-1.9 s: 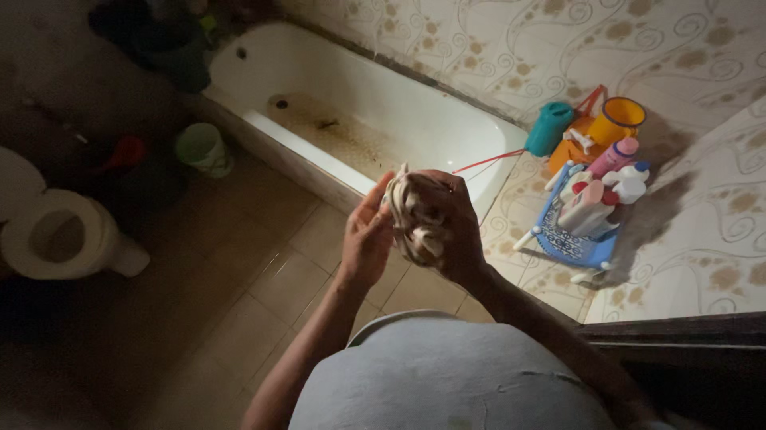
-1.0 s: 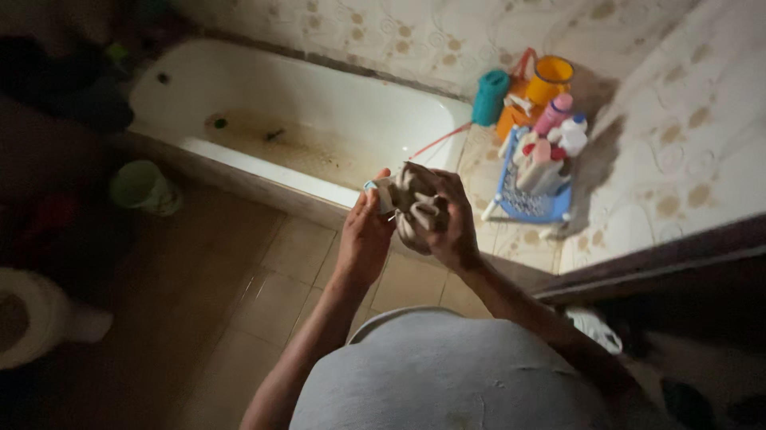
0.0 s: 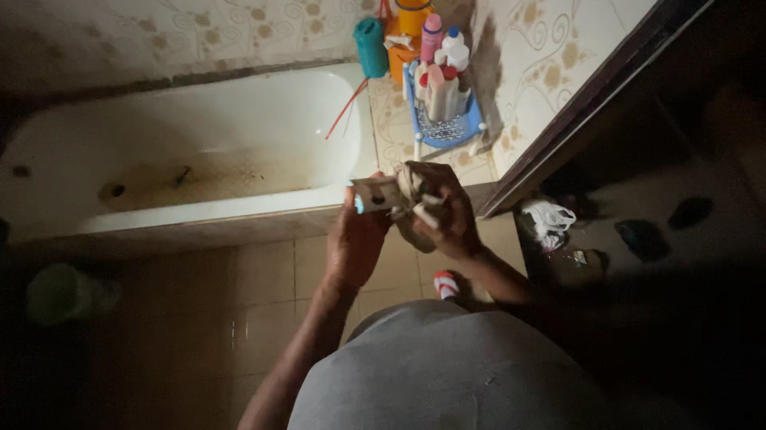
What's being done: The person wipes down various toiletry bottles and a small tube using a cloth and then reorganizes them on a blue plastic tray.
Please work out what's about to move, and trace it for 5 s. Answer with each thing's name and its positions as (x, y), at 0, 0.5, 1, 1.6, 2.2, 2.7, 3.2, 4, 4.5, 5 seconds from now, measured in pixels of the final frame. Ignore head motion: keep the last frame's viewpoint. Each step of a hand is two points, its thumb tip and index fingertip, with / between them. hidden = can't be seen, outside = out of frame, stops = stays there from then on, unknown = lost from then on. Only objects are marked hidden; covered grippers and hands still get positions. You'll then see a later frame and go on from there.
beige cloth: (418, 208) (494, 173) (507, 161) (500, 144) (473, 120) (461, 95) (436, 75) (448, 80) (444, 84) (440, 84)
small white and blue tube: (375, 195) (463, 181) (489, 144) (471, 105) (456, 84) (465, 51) (495, 23) hidden hidden hidden
left hand: (346, 195)/(383, 177) (469, 183)/(465, 173) (508, 176)/(489, 108) (475, 102)/(458, 101) (457, 90)/(459, 100) (470, 71)/(447, 57) (420, 54)/(427, 52) (430, 64)/(437, 59) (427, 68)/(433, 63) (423, 68)/(433, 62)
right hand: (410, 218)/(413, 166) (489, 179)/(478, 139) (512, 181)/(497, 148) (499, 142)/(491, 116) (464, 100)/(460, 62) (464, 56)/(471, 46) (498, 25)/(502, 15) (468, 39)/(464, 37) (477, 51)/(473, 49) (487, 43)/(486, 44)

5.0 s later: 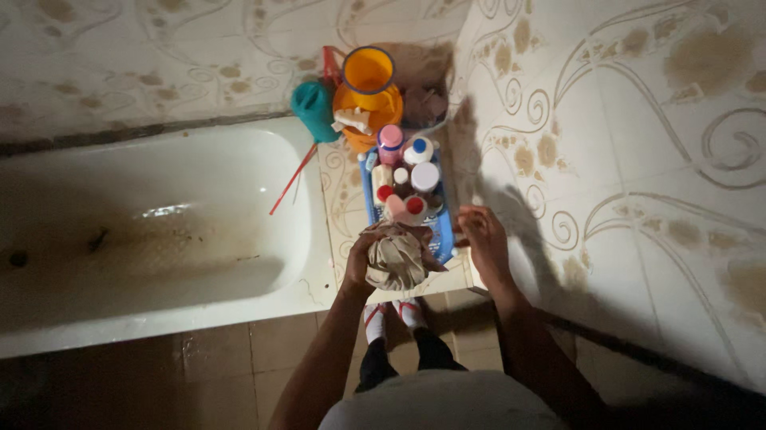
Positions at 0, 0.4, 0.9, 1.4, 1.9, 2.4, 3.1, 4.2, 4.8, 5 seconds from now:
beige cloth: (399, 257) (372, 275) (332, 397) (409, 416) outside outside outside outside outside outside
left hand: (379, 234)/(393, 221) (342, 250)/(356, 230) (317, 319)/(343, 312) outside/(370, 389) outside outside outside outside unknown
right hand: (463, 219)/(463, 209) (425, 266)/(431, 236) outside/(309, 422) (443, 384)/(434, 359) outside outside outside outside outside outside

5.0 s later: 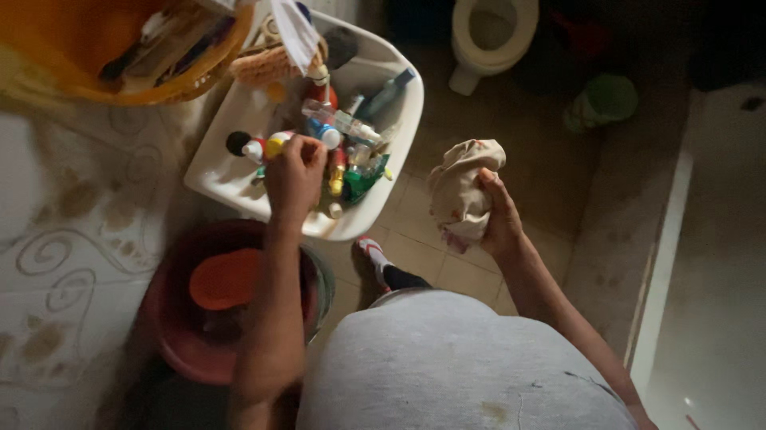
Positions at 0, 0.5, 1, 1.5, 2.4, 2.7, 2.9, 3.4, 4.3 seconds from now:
beige cloth: (466, 192) (456, 178) (475, 169) (479, 161) (485, 169) (498, 179) (512, 186) (649, 208) outside
small white and blue tube: (354, 106) (354, 106) (354, 106) (363, 101) (378, 92) (404, 89) (413, 111) (530, 194) outside
left hand: (323, 145)/(317, 147) (340, 166)/(332, 156) (373, 116)/(367, 110) (368, 106)/(369, 114) (381, 100)/(377, 82) (399, 89)/(395, 53) (400, 85)/(417, 72) (537, 161)/(558, 163) outside
right hand: (487, 171)/(459, 160) (476, 159)/(452, 153) (496, 148)/(476, 146) (498, 144)/(479, 143) (504, 152)/(485, 152) (520, 163)/(497, 158) (539, 173)/(521, 160) (612, 227)/(673, 206) outside

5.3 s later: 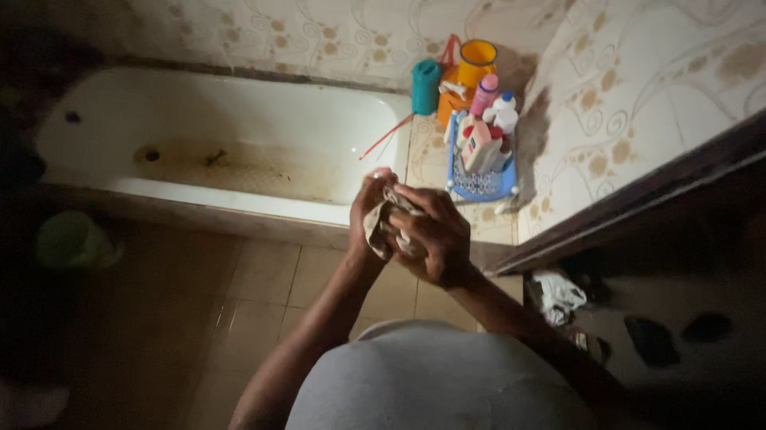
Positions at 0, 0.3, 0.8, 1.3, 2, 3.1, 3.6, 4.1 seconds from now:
beige cloth: (388, 225) (400, 195) (403, 192) (400, 193) (388, 198) (383, 202) (393, 198) (388, 189)
small white and blue tube: (385, 182) (385, 185) (384, 189) (383, 194) (375, 169) (371, 165) (376, 176) (374, 181)
left hand: (373, 174)/(385, 168) (379, 168)/(400, 162) (373, 161)/(404, 154) (368, 171)/(387, 166) (358, 161)/(382, 150) (355, 155)/(375, 154) (362, 156)/(377, 164) (350, 153)/(368, 157)
right hand: (391, 239)/(396, 217) (398, 208)/(407, 174) (406, 202)/(411, 162) (396, 188)/(401, 168) (392, 205)/(386, 183) (380, 203)/(373, 191) (382, 191)/(376, 178) (378, 186)/(375, 168)

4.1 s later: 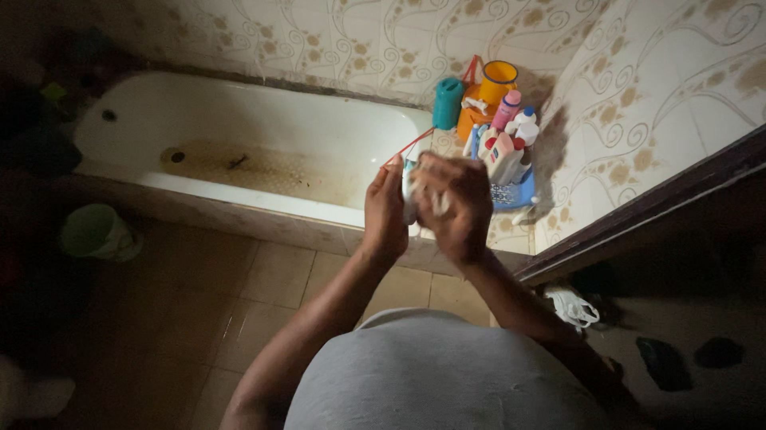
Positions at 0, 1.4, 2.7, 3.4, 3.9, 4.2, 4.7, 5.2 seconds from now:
beige cloth: (431, 195) (417, 192) (432, 211) (426, 207) (425, 202) (421, 212) (419, 210) (424, 217)
small white and blue tube: (409, 189) (392, 192) (397, 184) (407, 187) (406, 183) (404, 179) stops
left hand: (389, 161)/(406, 166) (366, 169)/(394, 172) (374, 164)/(395, 152) (392, 164)/(408, 167) (388, 169)/(414, 174) (383, 165)/(411, 173) (390, 165)/(415, 172) (389, 166)/(401, 177)
right hand: (419, 191)/(420, 174) (408, 192)/(407, 173) (424, 201)/(427, 184) (420, 201)/(424, 178) (421, 188)/(429, 170) (408, 217)/(416, 194) (413, 213)/(418, 193) (414, 218)/(426, 197)

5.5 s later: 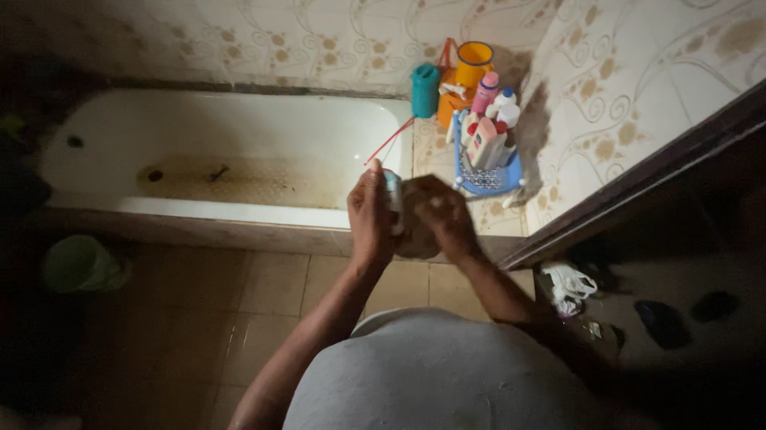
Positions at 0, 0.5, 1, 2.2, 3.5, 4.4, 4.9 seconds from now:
beige cloth: (418, 221) (426, 191) (426, 195) (456, 236) (555, 202) (548, 163) (534, 151)
small white and blue tube: (391, 198) (401, 198) (398, 191) (452, 205) (525, 151) (558, 133) (536, 123)
left hand: (370, 167)/(388, 186) (385, 173)/(399, 179) (402, 176)/(407, 183) (486, 221)/(464, 166) (538, 147)/(536, 152) (542, 118)/(537, 115) (505, 134)/(486, 116)
right hand: (415, 205)/(409, 188) (414, 188)/(426, 159) (414, 190)/(430, 162) (442, 212)/(440, 190) (545, 182)/(544, 186) (548, 137)/(554, 144) (528, 128)/(540, 126)

